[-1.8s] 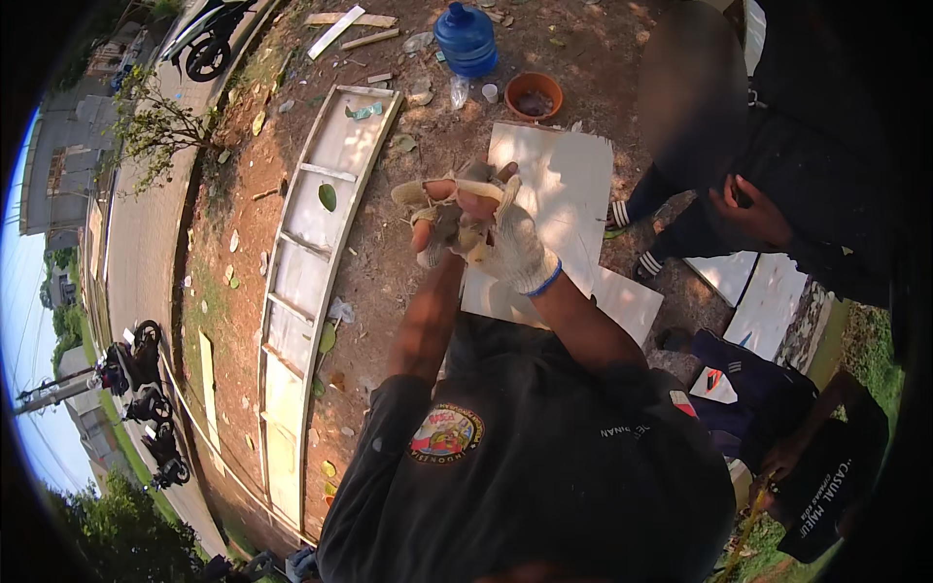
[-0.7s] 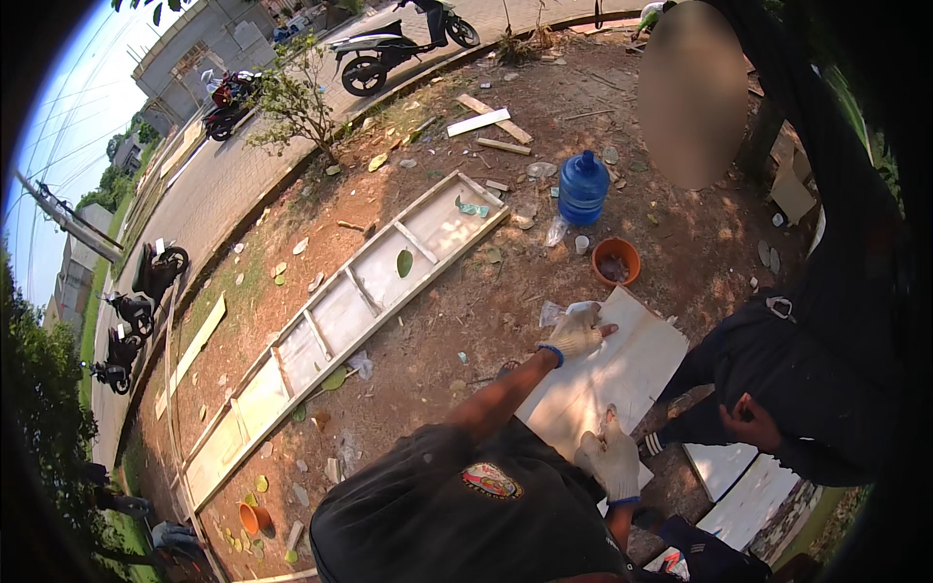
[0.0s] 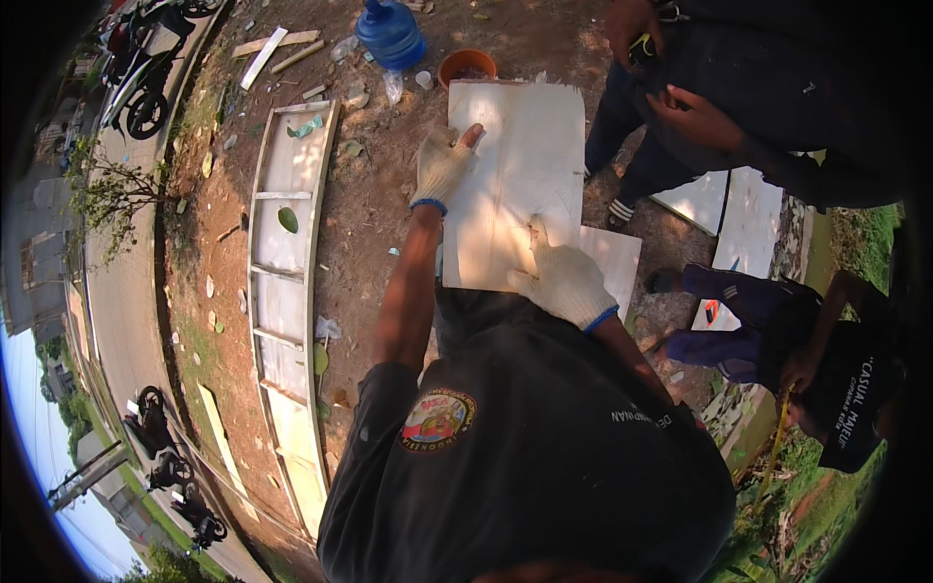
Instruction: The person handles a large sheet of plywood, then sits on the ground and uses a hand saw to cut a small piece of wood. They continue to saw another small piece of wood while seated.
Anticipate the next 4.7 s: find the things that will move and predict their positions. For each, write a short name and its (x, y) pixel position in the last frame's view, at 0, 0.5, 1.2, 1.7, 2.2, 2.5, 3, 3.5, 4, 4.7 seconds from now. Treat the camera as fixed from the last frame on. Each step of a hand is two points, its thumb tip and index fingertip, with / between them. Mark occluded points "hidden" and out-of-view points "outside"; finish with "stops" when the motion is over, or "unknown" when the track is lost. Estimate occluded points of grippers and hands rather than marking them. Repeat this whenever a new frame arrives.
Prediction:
small rectangular plywood sheet with pencil marks: (513, 187) (512, 182) (504, 178) (488, 175) (509, 167) (508, 155) (519, 152) (521, 149) (530, 154) (523, 101)
left hand: (484, 127)/(461, 129) (481, 124)/(462, 123) (470, 161)/(450, 139) (467, 174)/(443, 155) (477, 146)/(467, 153) (474, 132)/(462, 130) (483, 130)/(470, 131) (485, 125)/(473, 127) (493, 129)/(482, 129) (477, 146)/(458, 142)
right hand: (521, 278)/(543, 224) (514, 273)/(540, 220) (518, 278)/(539, 219) (515, 275)/(537, 213) (532, 270)/(549, 219) (546, 284)/(562, 234) (547, 269)/(570, 233) (551, 265)/(579, 227) (550, 268)/(572, 227) (54, 343)/(51, 322)

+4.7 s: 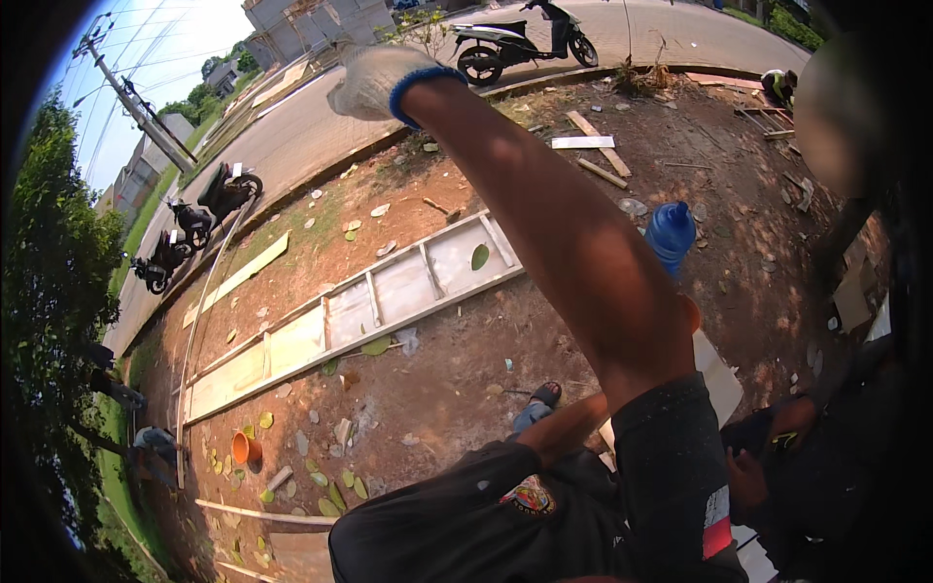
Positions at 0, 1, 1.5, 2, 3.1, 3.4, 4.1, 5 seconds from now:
small rectangular plywood sheet with pencil marks: (707, 382) (667, 412) (673, 414) stops
left hand: (653, 377)/(643, 362) (671, 375)/(661, 366) (679, 377)/(666, 369) (675, 372)/(663, 363) (666, 371)/(649, 370) stops
right hand: (352, 95)/(359, 83) (605, 490)/(634, 465) (613, 478)/(652, 463) (621, 474)/(659, 461) (625, 469)/(639, 460) stops

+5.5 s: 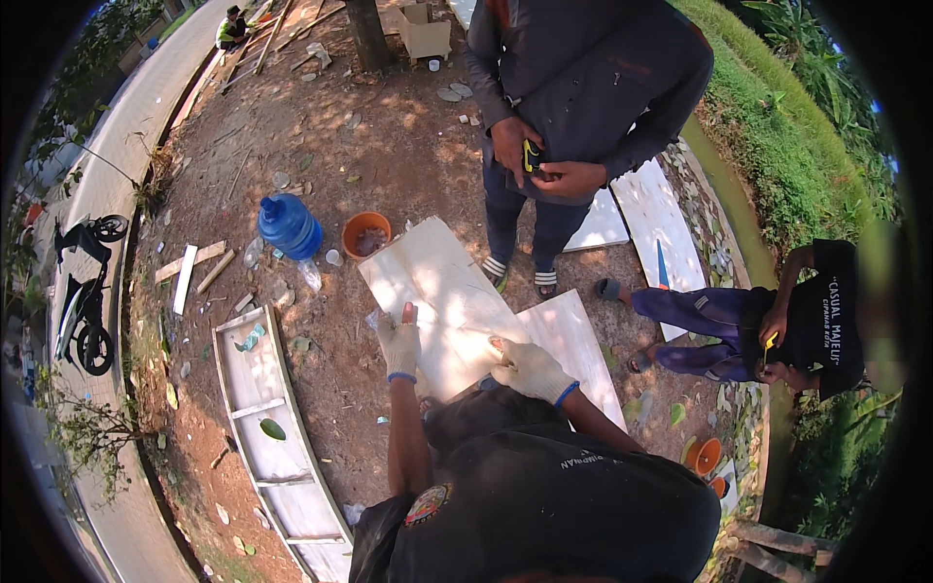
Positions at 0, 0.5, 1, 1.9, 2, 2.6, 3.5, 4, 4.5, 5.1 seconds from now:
small rectangular plywood sheet with pencil marks: (440, 306) (420, 317) (436, 335) (524, 423) (523, 432) outside outside outside outside (725, 557)
left hand: (408, 304)/(405, 309) (388, 318)/(378, 320) (398, 332)/(399, 340) (370, 458)/(369, 460) (370, 457)/(368, 458) (482, 458)/(485, 454) (590, 507)/(587, 503) (599, 557)/(593, 556) (636, 561)/(628, 557) (751, 546)/(755, 538)
right hand: (498, 372)/(495, 342) (480, 377)/(486, 342) (498, 366)/(491, 359) (554, 467)/(553, 461) (551, 474)/(550, 468) outside outside outside outside (736, 571)/(732, 569)

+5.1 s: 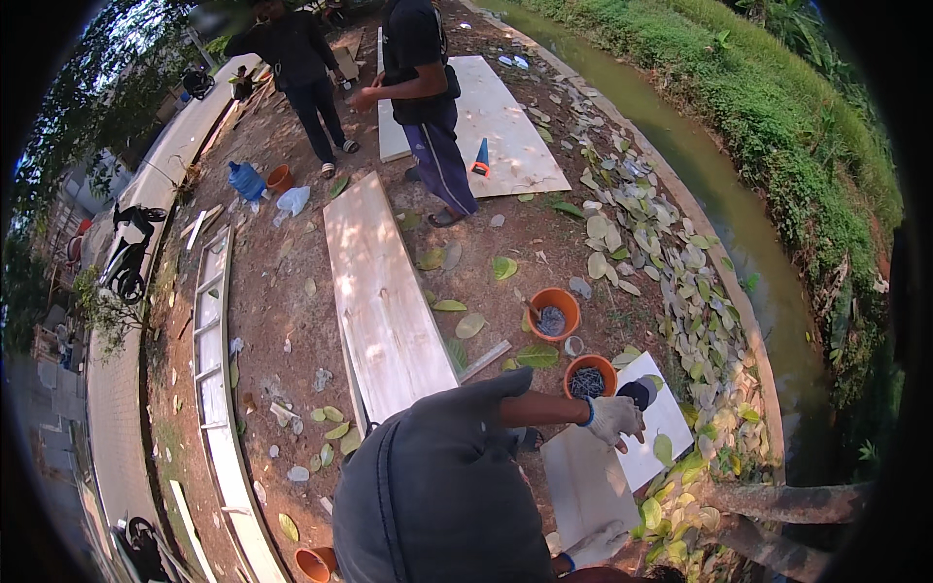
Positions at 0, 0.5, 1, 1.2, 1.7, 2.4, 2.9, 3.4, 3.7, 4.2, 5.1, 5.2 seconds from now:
small rectangular plywood sheet with pencil marks: (589, 484) (644, 500) (687, 544) (712, 546) (755, 571) hidden hidden hidden hidden hidden hidden hidden
left hand: (619, 449)/(635, 435) (678, 487)/(680, 477) (711, 523)/(708, 514) (726, 521)/(721, 513) (772, 555)/(774, 550) unknown
right hand: (622, 526)/(624, 527) (679, 538)/(676, 534) (724, 557)/(719, 550) (731, 560)/(723, 557) outside unknown

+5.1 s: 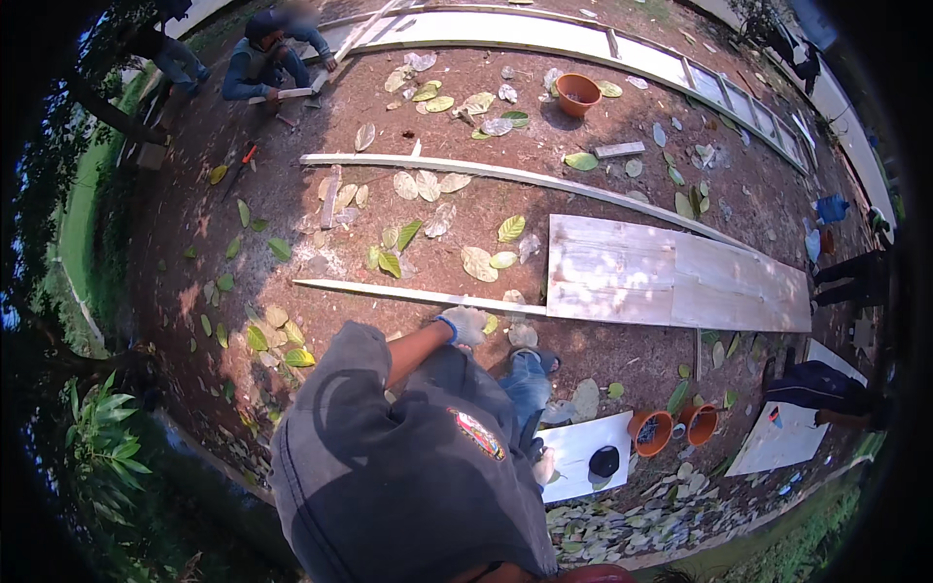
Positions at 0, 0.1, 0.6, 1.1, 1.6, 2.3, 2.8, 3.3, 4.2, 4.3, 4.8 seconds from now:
left hand: (480, 338)/(475, 327) (493, 332)/(485, 324) (493, 306)/(485, 311) (494, 314)/(489, 323) (437, 147)/(437, 156) (476, 125)/(477, 137) (462, 52)/(461, 61) (424, 40)/(425, 47) (413, 16)/(410, 24) (401, 21)/(402, 27) (363, 39)/(354, 53)
right hand: (553, 447)/(544, 445) (557, 428)/(550, 428) (675, 332)/(666, 337) (634, 277)/(630, 284) (611, 155)/(611, 166) (578, 87)/(579, 98) (552, 23)/(552, 31) (528, 21)/(531, 30) (543, 17)/(545, 26) (543, 20)/(546, 29) (538, 53)/(542, 56)

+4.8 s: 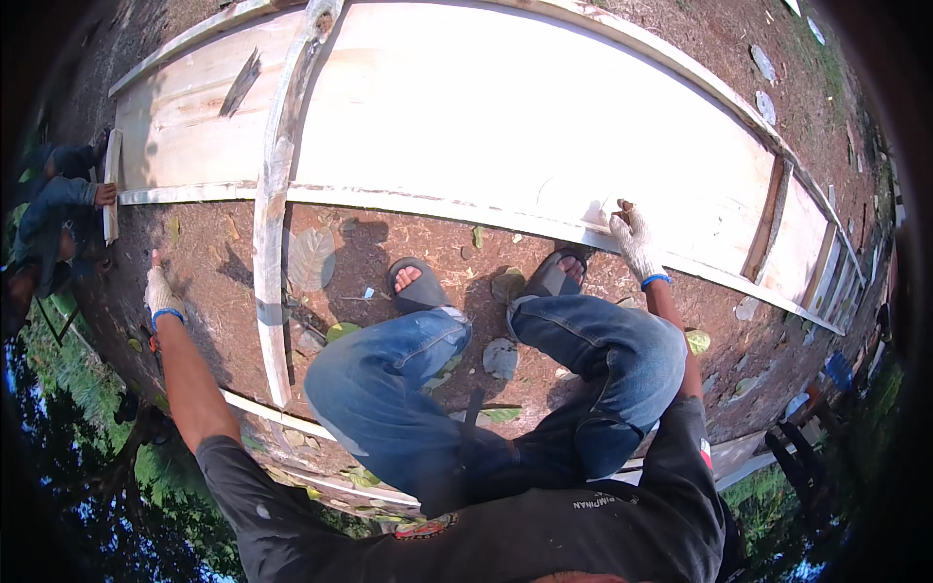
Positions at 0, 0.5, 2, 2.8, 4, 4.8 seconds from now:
short piece of wooden batten: (112, 187) (112, 187) (199, 298) (243, 248) (276, 215) (209, 452)
left hand: (153, 252)/(162, 265) (191, 257)/(205, 270) (194, 296)/(207, 274) (215, 272)/(230, 225) (287, 247)/(297, 223) (320, 320)/(292, 331)
right hand: (610, 216)/(616, 201) (591, 188)/(592, 181) (596, 183)/(595, 171) (278, 295)/(234, 272) (262, 195)/(232, 189) (229, 468)/(196, 434)

